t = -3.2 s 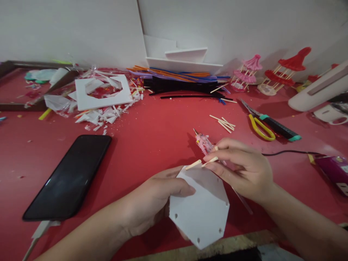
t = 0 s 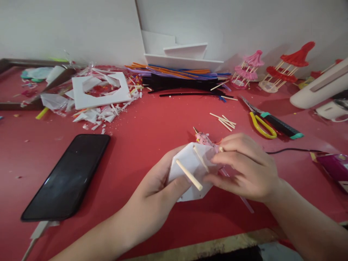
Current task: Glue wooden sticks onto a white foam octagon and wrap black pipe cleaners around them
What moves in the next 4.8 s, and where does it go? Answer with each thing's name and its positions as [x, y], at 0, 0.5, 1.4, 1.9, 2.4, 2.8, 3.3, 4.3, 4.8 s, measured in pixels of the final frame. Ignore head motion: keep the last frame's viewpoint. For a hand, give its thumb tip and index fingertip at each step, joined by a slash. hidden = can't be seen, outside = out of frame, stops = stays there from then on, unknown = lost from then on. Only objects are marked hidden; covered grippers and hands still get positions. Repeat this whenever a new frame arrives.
white foam octagon: [192, 172] [193, 166] [196, 162] [173, 139] [175, 140] [176, 142] [176, 142] [186, 159] [194, 181]
short wooden stick: [202, 160] [207, 161] [213, 167] hidden hidden hidden hidden [178, 127] [195, 140]
short wooden stick: [222, 151] [236, 172] [242, 173] [235, 150] [230, 145] [229, 145] [229, 145] [251, 157] [230, 142]
left hand: [198, 170]/[197, 148] [193, 183]/[206, 149] [173, 176]/[204, 148] [157, 153]/[185, 141] [157, 155]/[188, 142] [157, 156]/[190, 145] [156, 157]/[190, 144] [177, 155]/[189, 151] [188, 171]/[197, 165]
right hand: [205, 178]/[213, 167] [212, 165]/[214, 168] [223, 173]/[226, 180] [229, 157]/[222, 158] [227, 158]/[223, 163] [226, 157]/[221, 161] [226, 157]/[221, 161] [233, 156]/[226, 145] [225, 149]/[227, 142]

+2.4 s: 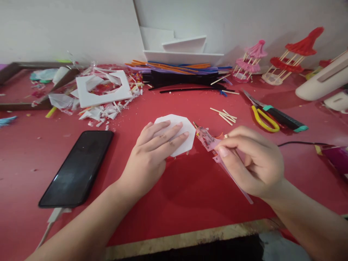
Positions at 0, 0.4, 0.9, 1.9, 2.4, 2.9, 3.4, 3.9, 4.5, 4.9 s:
white foam octagon: [174, 135] [175, 137] [175, 136] [185, 152] [192, 173] [192, 173] [192, 173] [191, 173] [187, 161] [180, 140]
short wooden stick: hidden hidden hidden [176, 121] [193, 133] [193, 134] [196, 137] [196, 138] [193, 135] [190, 158]
short wooden stick: [227, 137] [226, 137] [226, 137] [246, 148] [227, 134] [219, 142] [217, 145] [216, 146] [214, 140] [198, 145]
left hand: [157, 149]/[187, 136] [157, 150]/[189, 139] [157, 151]/[189, 138] [176, 148]/[187, 144] [186, 163]/[195, 157] [188, 164]/[198, 154] [189, 165]/[197, 156] [188, 164]/[196, 157] [184, 157]/[190, 141] [163, 154]/[193, 138]
right hand: [223, 150]/[220, 155] [223, 149]/[219, 153] [223, 149]/[219, 153] [230, 148]/[222, 136] [222, 141]/[223, 134] [219, 147]/[214, 144] [218, 149]/[212, 147] [216, 148]/[213, 148] [234, 170]/[232, 124] [276, 174]/[243, 115]

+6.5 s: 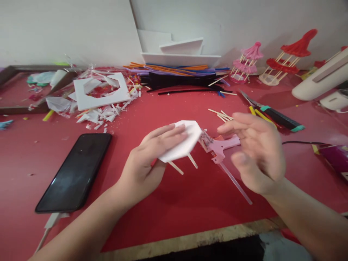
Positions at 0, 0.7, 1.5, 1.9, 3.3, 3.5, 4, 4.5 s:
white foam octagon: [181, 141] [182, 154] [181, 153] [183, 155] [184, 157] [183, 158] [186, 168] [187, 171]
short wooden stick: [193, 161] [193, 164] [195, 165] [198, 168] [201, 169] [201, 170] hidden hidden
short wooden stick: hidden [206, 147] [207, 147] [213, 153] [214, 153] [210, 145] hidden hidden
left hand: [166, 153]/[187, 136] [183, 168]/[190, 140] [181, 172]/[191, 137] [181, 174]/[194, 139] [180, 175]/[195, 141] [179, 173]/[198, 143] [182, 174]/[201, 162] [185, 180]/[202, 167]
right hand: [225, 158]/[233, 119] [215, 158]/[212, 163] [214, 156]/[213, 164] [214, 161]/[215, 166] [215, 157]/[217, 159] [217, 152]/[218, 151] [216, 160]/[211, 166] [215, 165]/[212, 172]

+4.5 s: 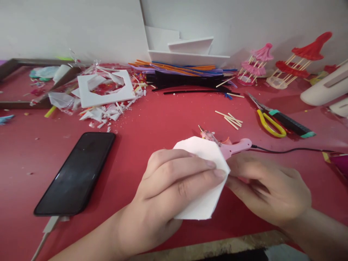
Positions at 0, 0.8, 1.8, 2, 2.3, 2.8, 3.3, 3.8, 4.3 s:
white foam octagon: [199, 178] [199, 177] [193, 163] [189, 154] [192, 158] [195, 161] [178, 140] [199, 186] [194, 178]
short wooden stick: hidden hidden hidden hidden hidden hidden [184, 160] [202, 159] [195, 159]
short wooden stick: hidden hidden hidden hidden hidden hidden [208, 144] [227, 165] [214, 158]
left hand: [196, 187]/[216, 175] [197, 188]/[218, 175] [183, 170]/[210, 167] [177, 162]/[203, 160] [182, 165]/[209, 165] [188, 171]/[209, 169] [180, 158]/[188, 135] [196, 187]/[206, 162] [190, 169]/[189, 153]
right hand: [229, 172]/[224, 179] [229, 175]/[221, 181] [238, 173]/[225, 157] [252, 155]/[232, 146] [249, 154]/[232, 148] [240, 155]/[230, 147] [235, 155]/[229, 146] [230, 167]/[223, 164] [217, 159]/[210, 161]

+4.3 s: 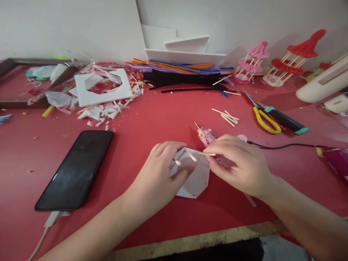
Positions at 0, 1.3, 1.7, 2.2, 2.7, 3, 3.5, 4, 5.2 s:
white foam octagon: [190, 174] [188, 185] [189, 184] [190, 185] [192, 181] [193, 182] [193, 182] [194, 178] [191, 165]
pink hot glue gun: [210, 140] [210, 140] [222, 146] [235, 139] [238, 135] stops
short wooden stick: [209, 154] [204, 165] [205, 164] [205, 164] [207, 159] [194, 142] stops
left hand: [187, 165]/[186, 150] [182, 158]/[189, 155] [183, 158]/[189, 156] [190, 179]/[188, 149] [191, 181]/[187, 145] [188, 178]/[189, 146] [190, 179]/[188, 147] [192, 174]/[186, 142] [197, 190]/[168, 126]
right hand: [212, 154]/[205, 156] [208, 166]/[203, 165] [248, 148]/[229, 144] [246, 142]/[236, 136] [215, 160]/[209, 163] [212, 159]/[206, 159] [198, 148]/[193, 153] [240, 117]/[235, 117] [219, 147]/[216, 139]

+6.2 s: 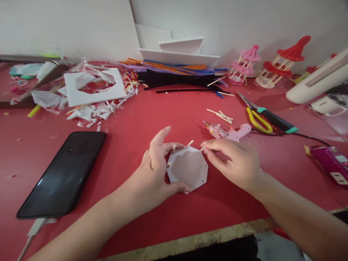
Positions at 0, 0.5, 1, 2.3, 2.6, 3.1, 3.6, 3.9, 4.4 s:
short wooden stick: [203, 149] [203, 149] [197, 143] [197, 143] [197, 143] [197, 143] [197, 143] [197, 143] [197, 147]
left hand: [188, 187]/[170, 130] [189, 188]/[170, 131] [187, 184]/[173, 134] [186, 191]/[174, 134] [185, 190]/[175, 135] [186, 191]/[178, 137] [187, 192]/[176, 136] [188, 192]/[177, 135] [188, 195]/[180, 137]
right hand: [209, 148]/[205, 151] [209, 149]/[206, 152] [227, 116]/[225, 111] [214, 152]/[214, 147] [214, 154]/[213, 151] [214, 155]/[211, 154] [213, 154]/[211, 155] [210, 158]/[210, 148] [206, 158]/[195, 142]

